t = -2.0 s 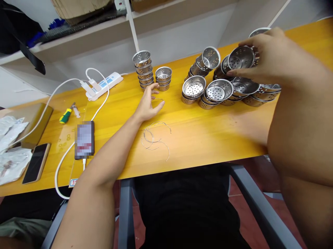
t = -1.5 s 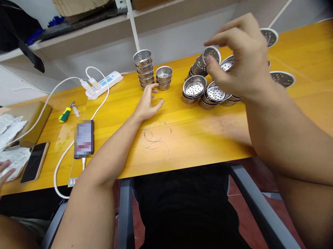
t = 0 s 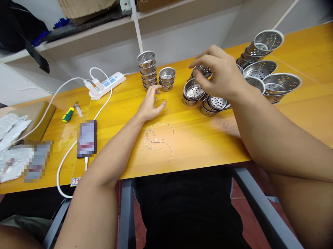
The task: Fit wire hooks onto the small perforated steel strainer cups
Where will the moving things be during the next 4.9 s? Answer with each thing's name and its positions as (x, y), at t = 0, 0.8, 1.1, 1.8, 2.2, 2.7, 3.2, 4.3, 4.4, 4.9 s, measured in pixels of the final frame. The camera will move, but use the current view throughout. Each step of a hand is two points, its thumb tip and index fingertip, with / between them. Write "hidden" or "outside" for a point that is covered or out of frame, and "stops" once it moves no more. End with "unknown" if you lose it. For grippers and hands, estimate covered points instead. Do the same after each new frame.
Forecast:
perforated steel strainer cup: (167, 75) (167, 75) (167, 75) (165, 81) (155, 89) (156, 91) (163, 95) (166, 110) stops
perforated steel strainer cup: (167, 83) (167, 83) (167, 83) (165, 89) (154, 97) (154, 98) (157, 97) (154, 88) (156, 90) (164, 96)
perforated steel strainer cup: (167, 89) (167, 89) (167, 89) (165, 94) (154, 102) (152, 102) hidden (149, 96) (149, 94) (157, 99)
left hand: (165, 104)/(162, 88) (160, 101)/(157, 90) (153, 98)/(154, 89) (157, 100)/(154, 86) (165, 100)/(154, 82) (163, 104)/(159, 89) (162, 105)/(161, 89) (162, 99)/(148, 80) (163, 100)/(152, 81) (166, 105)/(163, 89)
right hand: (194, 73)/(188, 71) (169, 111)/(168, 112) (166, 109)/(164, 110) (161, 91)/(165, 88) (157, 96)/(162, 100) (156, 98)/(156, 102) (153, 102)/(159, 84) (157, 114)/(160, 102) (156, 107)/(162, 94) (158, 107)/(158, 88)

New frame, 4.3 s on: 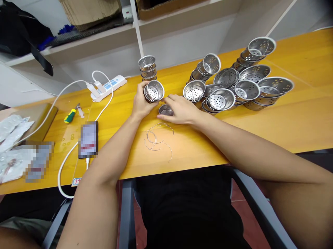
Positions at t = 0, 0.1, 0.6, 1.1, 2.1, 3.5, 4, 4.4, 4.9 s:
perforated steel strainer cup: (155, 91) (156, 92) (164, 98) (170, 88) (158, 92) (152, 92) (153, 94) (154, 91) (156, 94)
perforated steel strainer cup: (149, 98) (150, 96) (157, 101) (137, 94) stops
thin curved wire hook: hidden hidden hidden hidden hidden (154, 124) (168, 88) (170, 85) (173, 86)
left hand: (162, 101)/(148, 83) (163, 102)/(152, 83) (166, 107)/(163, 91) (142, 98)/(131, 90) (165, 102)/(156, 83) (163, 98)/(151, 84) (165, 100)/(150, 84) (165, 99)/(152, 79) (166, 101)/(153, 83)
right hand: (157, 116)/(160, 104) (157, 108)/(162, 96) (158, 109)/(159, 90) (164, 103)/(168, 75) (160, 110)/(156, 90) (159, 121)/(158, 124) (166, 95)/(169, 92) (171, 92)/(171, 89) (175, 89)/(173, 90)

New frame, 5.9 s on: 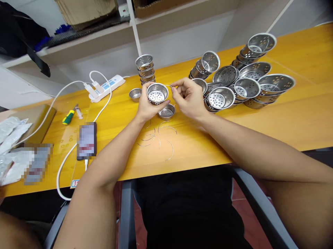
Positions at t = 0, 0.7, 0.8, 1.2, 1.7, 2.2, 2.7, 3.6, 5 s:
perforated steel strainer cup: (166, 111) (166, 111) (166, 111) (166, 111) (166, 111) (166, 111) (166, 111) (166, 111) (153, 92)
perforated steel strainer cup: (157, 94) (164, 99) (162, 98) (161, 97) (161, 97) (158, 95) (159, 95) (232, 64) (218, 79)
thin curved wire hook: (168, 86) (168, 89) (166, 92) (164, 97) (162, 99) (164, 94) (161, 95) hidden hidden
left hand: (168, 106)/(154, 83) (173, 112)/(164, 88) (171, 110)/(163, 88) (170, 109)/(163, 89) (170, 107)/(164, 90) (166, 105)/(158, 87) (169, 106)/(159, 86) (164, 103)/(160, 89) (159, 101)/(150, 85)
right hand: (169, 89)/(170, 90) (166, 91)/(168, 92) (166, 94)/(166, 94) (164, 102)/(169, 96) (161, 104)/(169, 99) (163, 99)/(165, 97) (158, 109)/(158, 98) (220, 70)/(238, 59) (173, 131)/(168, 125)

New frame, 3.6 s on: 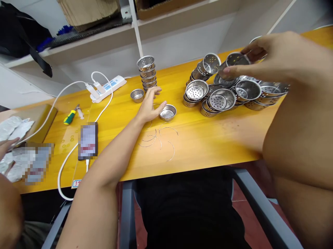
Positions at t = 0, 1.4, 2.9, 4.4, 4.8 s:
perforated steel strainer cup: (168, 112) (156, 93) (155, 97) (160, 100) (160, 101)
perforated steel strainer cup: (234, 66) (220, 81) stops
thin curved wire hook: hidden (162, 127) (163, 122) (172, 88) (170, 94)
left hand: (165, 104)/(162, 90) (161, 102)/(152, 86) (165, 103)/(154, 87) (169, 106)/(158, 90) (169, 106)/(159, 92)
right hand: (221, 72)/(240, 61) (174, 132)/(169, 126) (171, 127)/(165, 124) (168, 99)/(172, 96) (167, 100)/(169, 96)

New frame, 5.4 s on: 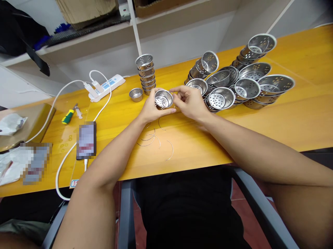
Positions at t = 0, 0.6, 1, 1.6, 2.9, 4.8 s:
perforated steel strainer cup: (163, 100) (163, 99) (164, 100) (163, 101) (158, 97) (175, 86)
thin curved wire hook: (169, 93) (167, 96) (165, 101) (165, 102) (162, 96) hidden
left hand: (175, 113)/(163, 91) (171, 107)/(165, 94) (173, 111)/(166, 94) (171, 111)/(167, 95) (167, 106)/(158, 89) (140, 96)/(128, 85)
right hand: (167, 97)/(168, 96) (167, 99)/(168, 98) (166, 105)/(172, 100) (165, 107)/(171, 103) (163, 107)/(162, 99) (161, 117)/(158, 108)

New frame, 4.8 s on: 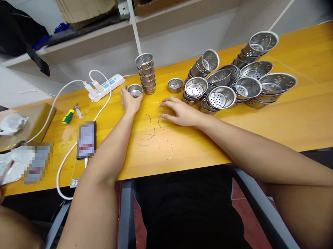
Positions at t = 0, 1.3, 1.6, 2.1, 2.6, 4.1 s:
perforated steel strainer cup: (135, 91) (155, 98) (152, 94) stops
thin curved wire hook: hidden (155, 129) (155, 129) (158, 129) (160, 114) (169, 92)
left hand: (140, 95)/(128, 84) (164, 102)/(154, 95) (159, 96)/(152, 93) (161, 100)/(152, 91) (160, 101)/(150, 85) (164, 101)/(152, 85)
right hand: (161, 116)/(158, 108) (163, 128)/(160, 125) (158, 132)/(158, 126) (165, 126)/(164, 127) (163, 116)/(163, 114) (166, 95)/(171, 94)

